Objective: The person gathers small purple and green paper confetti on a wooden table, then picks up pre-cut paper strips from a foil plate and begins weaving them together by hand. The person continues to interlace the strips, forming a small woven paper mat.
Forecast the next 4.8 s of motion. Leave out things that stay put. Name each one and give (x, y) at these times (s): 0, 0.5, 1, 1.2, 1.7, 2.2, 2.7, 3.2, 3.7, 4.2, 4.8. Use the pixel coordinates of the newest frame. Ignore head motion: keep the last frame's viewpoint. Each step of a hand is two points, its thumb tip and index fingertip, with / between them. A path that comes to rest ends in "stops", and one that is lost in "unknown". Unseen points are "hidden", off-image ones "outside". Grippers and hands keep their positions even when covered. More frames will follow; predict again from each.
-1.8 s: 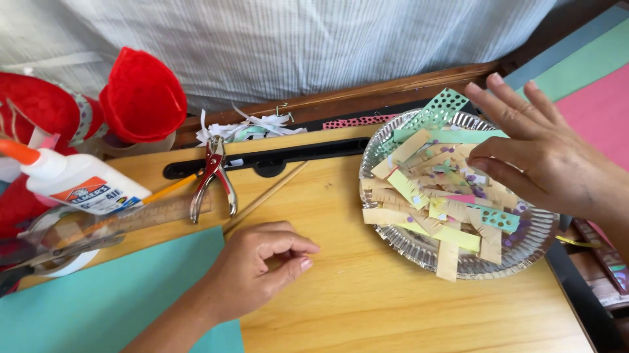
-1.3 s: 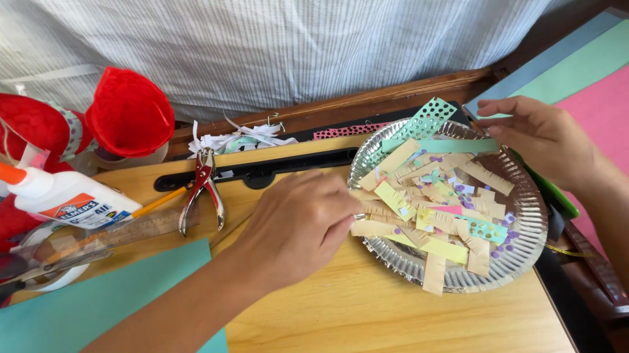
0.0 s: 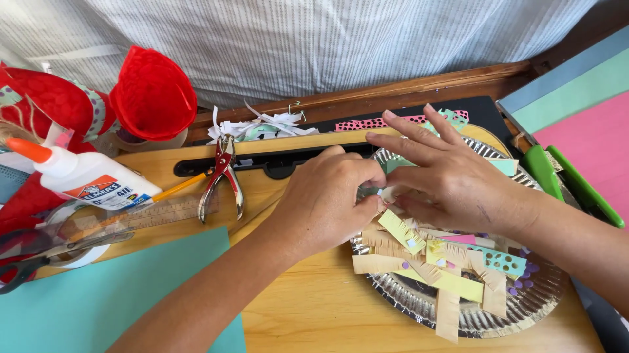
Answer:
left hand: (374, 199)/(374, 197) (385, 190)/(382, 195) (262, 113)/(269, 111) (261, 114)/(268, 115) (396, 232)/(406, 238) (402, 243)/(407, 243) (401, 246)/(404, 240) (408, 240)/(400, 240) (418, 230)/(412, 226) (424, 219)/(422, 222) (405, 186)/(403, 184)
right hand: (396, 204)/(390, 193) (404, 197)/(395, 194) (420, 203)/(406, 182) (451, 204)/(430, 178) (491, 207)/(463, 199) (453, 267)/(437, 264) (433, 263)/(420, 259) (424, 261)/(439, 268) (434, 242)/(436, 245) (431, 220)/(426, 211) (444, 209)/(433, 204)

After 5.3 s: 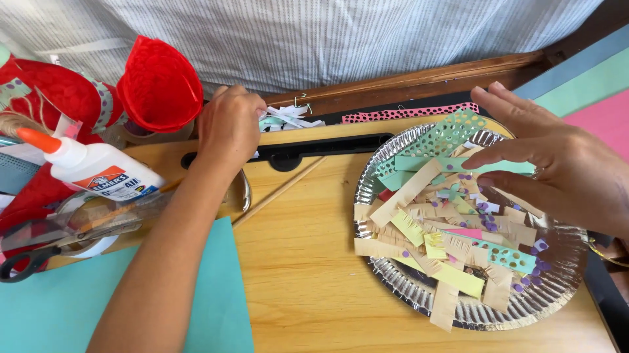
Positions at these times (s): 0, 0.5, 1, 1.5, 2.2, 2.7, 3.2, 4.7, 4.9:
tiny white paper scrap: hidden hidden hidden hidden (490, 216) (476, 201) (477, 196) hidden hidden
left hand: (248, 115)/(264, 108) (281, 105)/(276, 118) (434, 186)/(447, 193) (459, 208)/(465, 209) (479, 204)/(479, 218) (478, 207)/(474, 197) (447, 205)/(470, 194) (387, 120)/(390, 124) (452, 151)/(466, 148)
right hand: (486, 182)/(463, 165) (503, 189)/(476, 176) (491, 216)/(475, 203) (490, 212)/(498, 215) (512, 221)/(494, 215) (496, 198)/(488, 214) (499, 195)/(494, 205) (504, 155)/(490, 149) (493, 163)/(486, 154)

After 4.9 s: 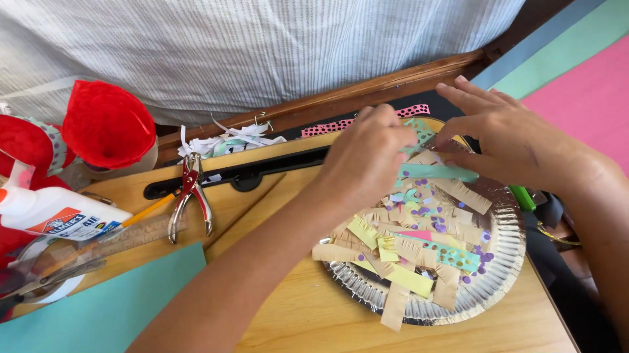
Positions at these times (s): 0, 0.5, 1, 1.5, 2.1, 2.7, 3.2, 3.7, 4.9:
small white paper strip: hidden hidden (436, 160) (442, 151) (453, 141) hidden hidden hidden hidden
left hand: (401, 154)/(413, 149) (403, 161)/(413, 155) (401, 163)/(417, 153) (432, 156)/(425, 141) (435, 152)/(430, 149) (211, 143)/(232, 144) (383, 196)/(398, 182) (392, 191)/(398, 171) (397, 188)/(400, 184)
right hand: (442, 160)/(436, 153) (443, 167)/(443, 170) (440, 163)/(440, 164) (454, 149)/(450, 157) (462, 153)/(453, 159) (457, 191)/(439, 175) (441, 207)/(425, 195) (438, 199)/(437, 206) (433, 184)/(441, 192)

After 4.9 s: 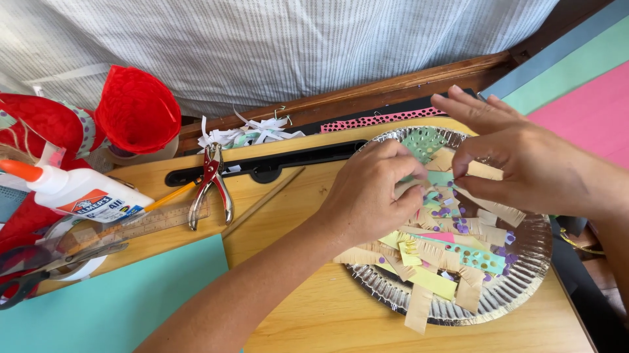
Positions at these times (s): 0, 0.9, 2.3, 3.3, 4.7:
small crumpled white paper scrap: hidden hidden (424, 173) (400, 167) (414, 164)
left hand: (420, 186)/(422, 183) (428, 179)/(424, 189) (420, 163)/(418, 176) (397, 154)/(393, 170) (404, 148)/(406, 161)
right hand: (456, 185)/(465, 193) (458, 186)/(445, 195) (463, 200)/(429, 166) (478, 133)/(476, 160) (452, 180)/(451, 178)

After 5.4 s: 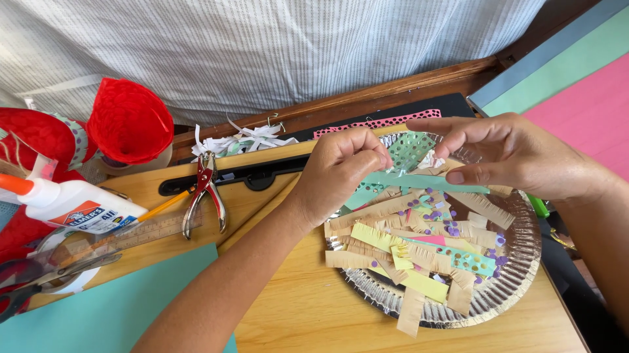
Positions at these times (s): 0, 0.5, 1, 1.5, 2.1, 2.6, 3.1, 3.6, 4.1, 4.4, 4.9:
plain mint green paper strip: (426, 181) (426, 181) (426, 181) (426, 181) (426, 181) (418, 188) (408, 166) (423, 152) (415, 178) (412, 179) (444, 203)
fringed beige paper strip: (468, 175) (468, 175) hidden hidden hidden hidden (419, 181) (432, 182) (476, 205) (479, 158) (487, 219)
small crumpled white paper scrap: (429, 160) (380, 168) hidden hidden hidden hidden hidden hidden hidden hidden hidden
left hand: (381, 156)/(386, 167) (382, 151)/(377, 164) (209, 130)/(226, 138) (235, 133)/(245, 138) (384, 232)/(372, 215) (388, 190)/(381, 172) (372, 152)/(330, 176) (342, 194)/(341, 162) (387, 174)/(365, 183) (362, 169)/(365, 176) (406, 179)/(402, 186)
right hand: (450, 178)/(433, 167) (449, 151)/(443, 151) (439, 168)/(437, 169) (442, 168)/(422, 165) (442, 196)/(429, 178) (443, 201)/(465, 194) (450, 177)/(462, 174) (453, 166)/(439, 170) (430, 180)/(418, 186) (466, 139)/(433, 121) (426, 176)/(411, 183)

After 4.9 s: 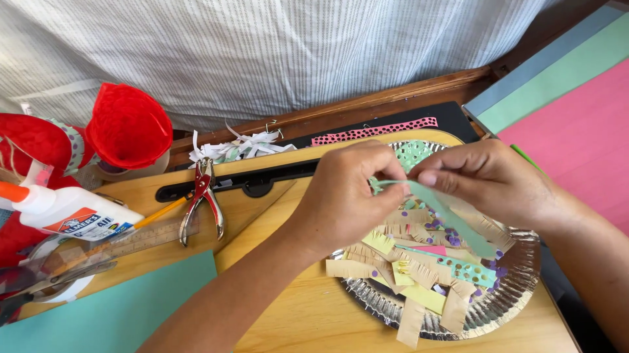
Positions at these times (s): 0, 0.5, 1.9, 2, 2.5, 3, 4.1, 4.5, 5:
plain mint green paper strip: (440, 208) (418, 172) (372, 134) (376, 132) (390, 142) (394, 104) (384, 109) (384, 113) (384, 115)
wide hole-punched green paper strip: (411, 157) (411, 157) (381, 139) (379, 140) (395, 160) (435, 153) (425, 154) stops
fringed beige paper strip: (482, 224) (437, 188) (461, 173) (452, 170) (410, 158) (423, 127) (414, 132) stops
left hand: (403, 184)/(399, 191) (374, 174)/(377, 182) (338, 155)/(359, 139) (340, 155)/(357, 161) (361, 118)/(372, 126) (388, 201)/(384, 149) (261, 108)/(266, 122) (354, 183)/(327, 121) (365, 178)/(340, 143)
right hand: (422, 181)/(408, 188) (442, 144)/(420, 121) (490, 178)/(481, 170) (482, 178)/(474, 162) (436, 166)/(432, 152) (446, 141)/(443, 141) (437, 145)/(437, 144) stops

